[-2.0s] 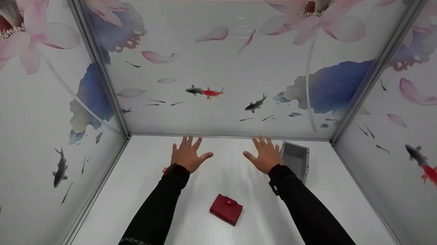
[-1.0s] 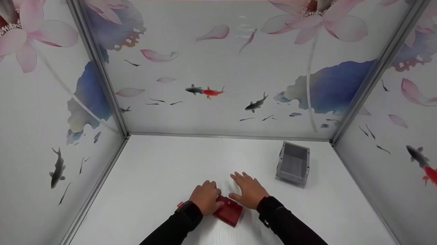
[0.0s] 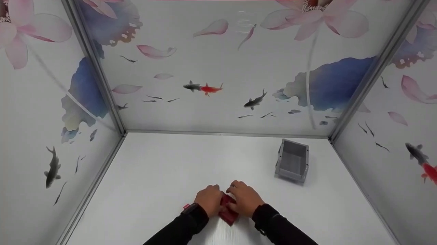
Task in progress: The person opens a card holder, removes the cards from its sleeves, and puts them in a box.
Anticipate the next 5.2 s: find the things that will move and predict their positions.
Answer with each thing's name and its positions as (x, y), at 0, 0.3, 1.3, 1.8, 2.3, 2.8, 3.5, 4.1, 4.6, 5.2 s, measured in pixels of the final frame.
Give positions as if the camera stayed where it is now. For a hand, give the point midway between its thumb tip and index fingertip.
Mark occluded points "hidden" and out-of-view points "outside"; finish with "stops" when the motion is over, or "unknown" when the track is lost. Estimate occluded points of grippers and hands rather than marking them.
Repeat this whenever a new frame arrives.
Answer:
red card holder: (228, 210) (229, 208) (229, 211) (232, 209) (233, 208) (233, 207) (234, 207) (233, 207) (233, 207) (237, 205)
left hand: (226, 205) (226, 202) (225, 201) (227, 201) (229, 198) (233, 199) (231, 202) (232, 201) (232, 201) (243, 206)

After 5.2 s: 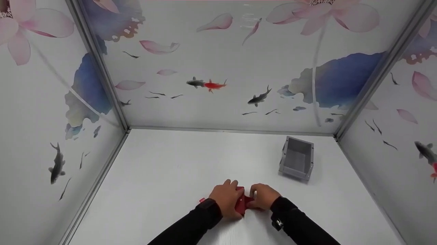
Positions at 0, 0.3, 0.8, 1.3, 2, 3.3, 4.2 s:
red card holder: (240, 203) (242, 204) (240, 203) (230, 202) (234, 202) (229, 203) (226, 202)
left hand: (246, 203) (248, 206) (242, 202) (224, 201) (233, 204) (226, 203) (217, 198)

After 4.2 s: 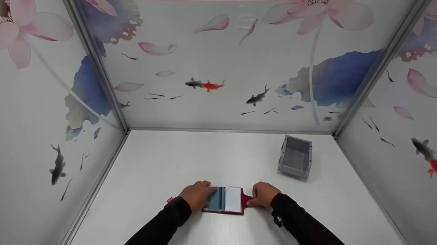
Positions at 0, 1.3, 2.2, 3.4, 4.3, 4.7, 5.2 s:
blue card with black stripe: (216, 199) (222, 199) (222, 199) (253, 178) (293, 151) (291, 152) (287, 156)
right hand: (256, 202) (236, 190) (231, 201) (261, 181) (299, 156) (297, 158) (294, 159)

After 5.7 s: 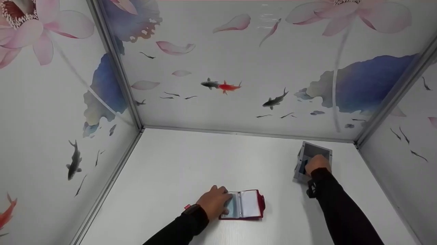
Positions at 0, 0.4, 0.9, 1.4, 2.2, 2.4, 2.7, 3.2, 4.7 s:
left hand: (234, 205) (234, 204) (234, 205) (234, 204) (234, 204) (234, 204) (234, 205) (228, 197) (230, 202)
right hand: (313, 168) (313, 169) (310, 169) (312, 165) (250, 191) (239, 204) (234, 212) (232, 211) (250, 207)

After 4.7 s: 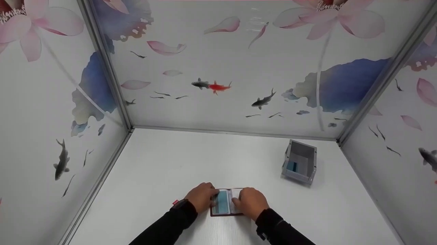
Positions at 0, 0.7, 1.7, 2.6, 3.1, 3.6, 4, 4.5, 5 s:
blue card with black stripe: (222, 202) (223, 202) (224, 201) (239, 196) (260, 181) (284, 165) (299, 156) (297, 158) (293, 161)
right hand: (240, 203) (231, 201) (232, 203) (246, 198) (266, 183) (289, 168) (303, 160) (304, 160) (301, 162)

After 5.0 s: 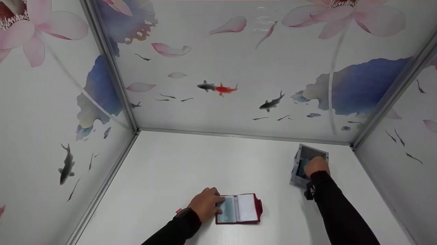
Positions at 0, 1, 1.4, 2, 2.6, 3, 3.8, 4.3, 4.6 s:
right hand: (311, 168) (310, 173) (310, 171) (288, 174) (244, 194) (229, 210) (226, 203) (235, 198) (243, 202)

